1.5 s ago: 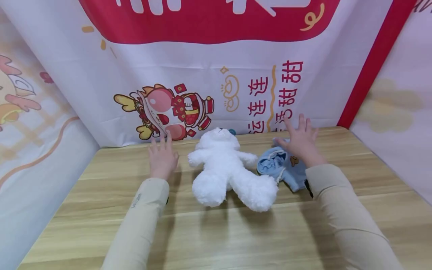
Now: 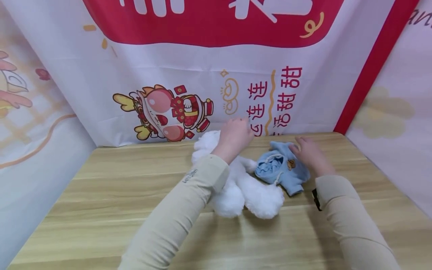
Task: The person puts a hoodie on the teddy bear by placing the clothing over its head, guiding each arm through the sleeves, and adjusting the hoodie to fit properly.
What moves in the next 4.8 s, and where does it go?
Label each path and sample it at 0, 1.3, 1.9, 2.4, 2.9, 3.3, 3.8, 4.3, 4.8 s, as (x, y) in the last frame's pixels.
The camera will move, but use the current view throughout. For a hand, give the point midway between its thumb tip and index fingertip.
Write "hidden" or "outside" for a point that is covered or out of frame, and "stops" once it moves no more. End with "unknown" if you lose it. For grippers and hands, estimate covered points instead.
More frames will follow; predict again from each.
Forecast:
white teddy bear: (235, 180) (231, 168) stops
small light blue hoodie: (282, 167) (285, 169) (286, 172) (288, 172) (283, 161) (273, 147) (257, 129) (239, 130) (237, 138)
left hand: (246, 128) (268, 161) (262, 169) (259, 168) (260, 145) (253, 133) (242, 118) (213, 112) (217, 125)
right hand: (288, 142) (289, 152) (289, 158) (291, 152) (292, 145) (286, 129) (271, 115) (258, 119) (252, 136)

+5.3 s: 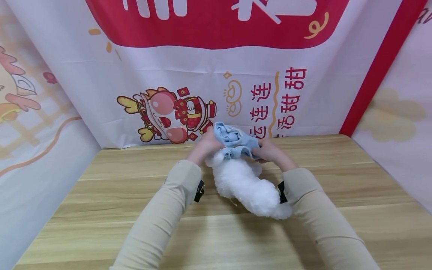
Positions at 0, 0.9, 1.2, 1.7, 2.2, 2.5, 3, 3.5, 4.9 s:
small light blue hoodie: (236, 143) (231, 146) (232, 145) (235, 147) (239, 144) (237, 142) (238, 143) (238, 144) (236, 120)
left hand: (216, 137) (211, 140) (209, 139) (215, 143) (224, 150) (218, 147) (216, 141) (221, 143) (219, 117)
right hand: (248, 151) (242, 163) (245, 160) (249, 158) (251, 146) (251, 134) (250, 133) (251, 144) (247, 119)

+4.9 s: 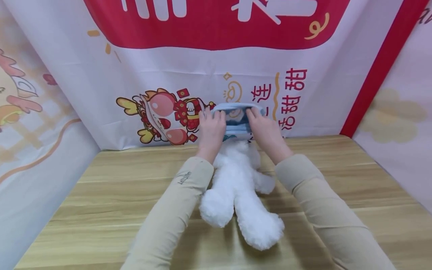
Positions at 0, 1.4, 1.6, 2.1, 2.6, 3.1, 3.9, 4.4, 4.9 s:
white teddy bear: (235, 180) (235, 180) (235, 180) (235, 180) (235, 180) (235, 180) (226, 186) stops
small light blue hoodie: (236, 121) (232, 139) (232, 140) (229, 136) (227, 141) (225, 143) (228, 145) stops
left hand: (219, 118) (214, 141) (215, 142) (214, 137) (214, 143) (209, 151) (220, 155) stops
right hand: (247, 120) (241, 139) (240, 142) (237, 140) (239, 152) (238, 153) (239, 165) (237, 166) (236, 162)

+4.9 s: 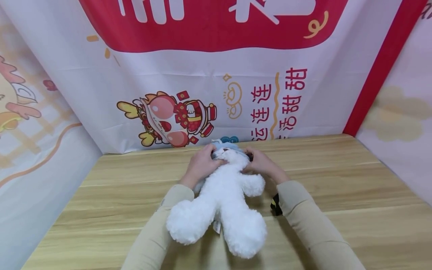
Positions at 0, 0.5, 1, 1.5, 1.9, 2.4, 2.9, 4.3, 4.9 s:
white teddy bear: (223, 187) (224, 186) (224, 184) (222, 183) (229, 181) (235, 182) (235, 184) (245, 180) (235, 181)
small light blue hoodie: (229, 147) (228, 145) (229, 149) (225, 147) (226, 147) (231, 147) (227, 147) (238, 146) (231, 145)
left hand: (218, 158) (217, 158) (213, 159) (212, 159) (212, 160) (222, 154) (220, 156) (222, 162) (228, 147)
right hand: (237, 163) (240, 164) (239, 164) (235, 158) (244, 160) (237, 143) (232, 149) (244, 142) (243, 142)

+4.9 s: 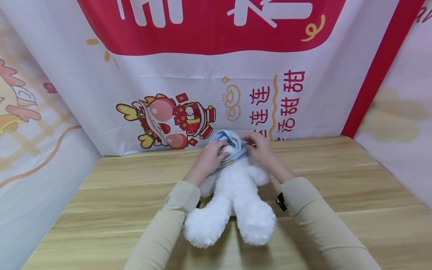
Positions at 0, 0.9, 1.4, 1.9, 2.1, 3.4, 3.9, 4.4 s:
left hand: (227, 149) (222, 150) (218, 146) (217, 146) (218, 146) (217, 146) (224, 155) (226, 152)
right hand: (241, 144) (241, 155) unknown

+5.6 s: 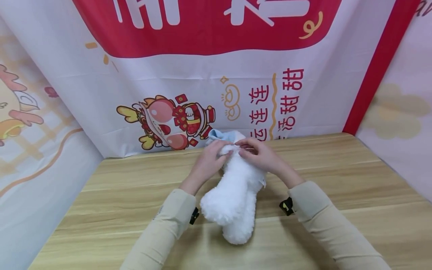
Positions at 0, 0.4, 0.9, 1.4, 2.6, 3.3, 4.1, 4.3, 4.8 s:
white teddy bear: (239, 178) (233, 177) (233, 176) (231, 177) (234, 182) (233, 185) (231, 186) stops
small light blue hoodie: (225, 137) (213, 139) (211, 140) (205, 147) (205, 152) (206, 153) (217, 151) (220, 151) (228, 150)
left hand: (229, 147) (217, 150) (224, 151) (220, 149) (226, 153) (226, 156) (222, 152) (221, 153) (217, 156)
right hand: (235, 148) (237, 160) (237, 162) (228, 163) (235, 143) (236, 151) (237, 156) stops

